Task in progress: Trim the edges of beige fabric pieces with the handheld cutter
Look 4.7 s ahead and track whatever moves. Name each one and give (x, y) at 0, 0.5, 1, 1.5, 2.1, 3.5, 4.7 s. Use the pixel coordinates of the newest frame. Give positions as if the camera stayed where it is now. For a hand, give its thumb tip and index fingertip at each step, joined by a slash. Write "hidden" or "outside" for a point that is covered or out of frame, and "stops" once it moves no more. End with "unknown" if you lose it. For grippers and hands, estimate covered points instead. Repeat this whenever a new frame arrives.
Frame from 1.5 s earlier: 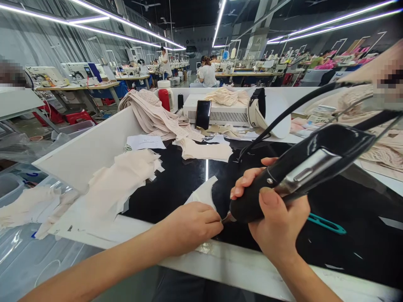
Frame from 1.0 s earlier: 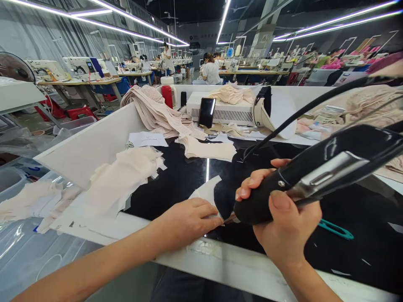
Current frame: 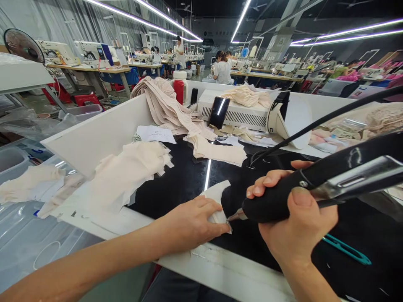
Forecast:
black handheld cutter: (327, 180) (316, 166) (331, 185) (333, 187) (319, 174) (339, 184) (323, 174)
beige fabric piece: (215, 204) (216, 203) (218, 223) (206, 241) (206, 242) (206, 248) (215, 247)
left hand: (218, 230)/(228, 229) (221, 230)/(228, 229) (229, 249)/(226, 236) (220, 236)/(223, 230) (220, 238)/(225, 228) (215, 211)/(219, 216) (213, 242)/(223, 225)
right hand: (281, 178)/(294, 166) (272, 169)/(286, 159) (285, 188)/(296, 173) (286, 189)/(296, 174) (274, 176)/(290, 165) (288, 188)/(294, 173) (271, 176)/(286, 165)

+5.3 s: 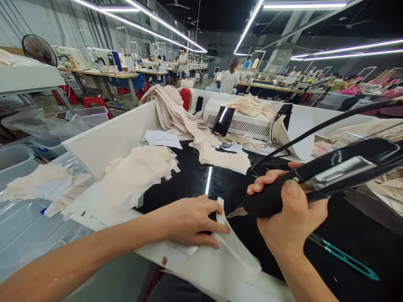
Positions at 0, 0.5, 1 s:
black handheld cutter: (318, 176) (310, 174) (308, 175)

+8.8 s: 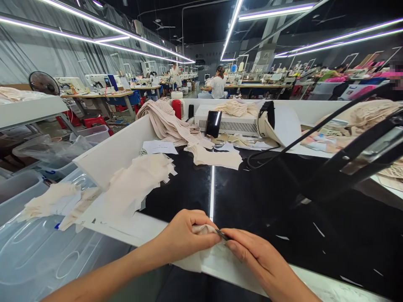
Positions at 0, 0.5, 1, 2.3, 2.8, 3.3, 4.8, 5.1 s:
beige fabric piece: (196, 252) (196, 254) (195, 255) (197, 242) (209, 221) (213, 152) (212, 158) (209, 157)
teal thread snips: (224, 236) (225, 240) (224, 238) (280, 209) (292, 203) stops
left hand: (221, 240)/(221, 245) (220, 242)/(221, 247) (220, 242)/(220, 246) (216, 212)/(206, 213) (225, 206)/(213, 201) (204, 141)/(202, 142) (205, 161)/(206, 155) (187, 152)/(190, 146)
right hand: (224, 236)/(209, 237) (225, 240)/(208, 236) (222, 240)/(211, 252) (284, 218)/(278, 206) unknown

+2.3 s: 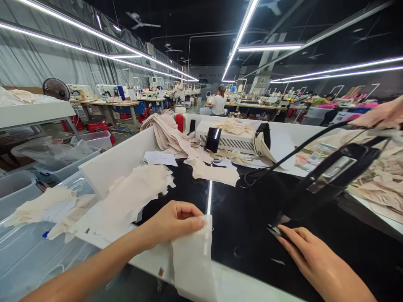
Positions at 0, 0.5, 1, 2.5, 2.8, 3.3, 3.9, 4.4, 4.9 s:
beige fabric piece: (194, 260) (206, 238) (212, 168) (211, 173) (208, 171) (213, 171) stops
beige fabric piece: (123, 200) (123, 200) (123, 200) (123, 200) (123, 200) (119, 197) (134, 200) (221, 256) (211, 229)
teal thread snips: (277, 232) (289, 224) stops
left hand: (214, 229)/(203, 230) (223, 224)/(211, 217) (204, 156)/(203, 157) (205, 175)/(206, 169) (188, 165)/(191, 159) (147, 184)/(141, 186) (159, 180)/(144, 182) (223, 221)/(206, 220) (213, 212)/(214, 212)

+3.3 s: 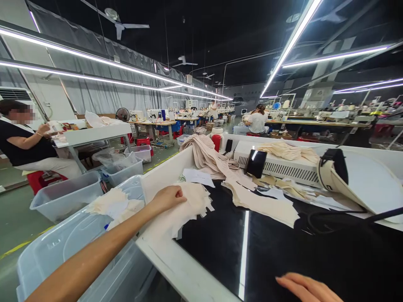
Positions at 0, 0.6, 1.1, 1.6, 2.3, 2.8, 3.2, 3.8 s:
black handheld cutter: outside outside outside outside outside outside (361, 210) (359, 210)
beige fabric piece: (176, 210) (218, 222) outside (269, 276) outside outside outside outside
left hand: (184, 199)/(178, 200) (200, 198)/(184, 197) (287, 271)/(256, 260) (261, 253)/(262, 253) (274, 291)/(275, 295) outside/(291, 296) outside/(293, 297) (295, 300)/(294, 295)

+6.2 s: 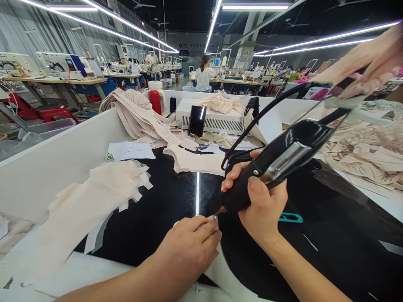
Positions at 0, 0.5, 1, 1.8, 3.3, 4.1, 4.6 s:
black handheld cutter: (276, 164) (272, 165) (269, 170) (290, 183) (321, 193) (319, 191) (318, 192)
beige fabric piece: (219, 268) (219, 268) (217, 259) (206, 230) (176, 223) (175, 219) (175, 218)
left hand: (218, 244)/(220, 233) (217, 243)/(219, 233) (222, 247)/(218, 234) (206, 217)/(204, 208) (223, 257)/(225, 248) (226, 256)/(226, 245) (226, 258)/(229, 245)
right hand: (245, 173)/(252, 157) (244, 179)/(247, 158) (240, 177)/(246, 159) (257, 182)/(269, 178) (279, 203)/(292, 186) (286, 203)/(293, 185) (283, 203)/(293, 194)

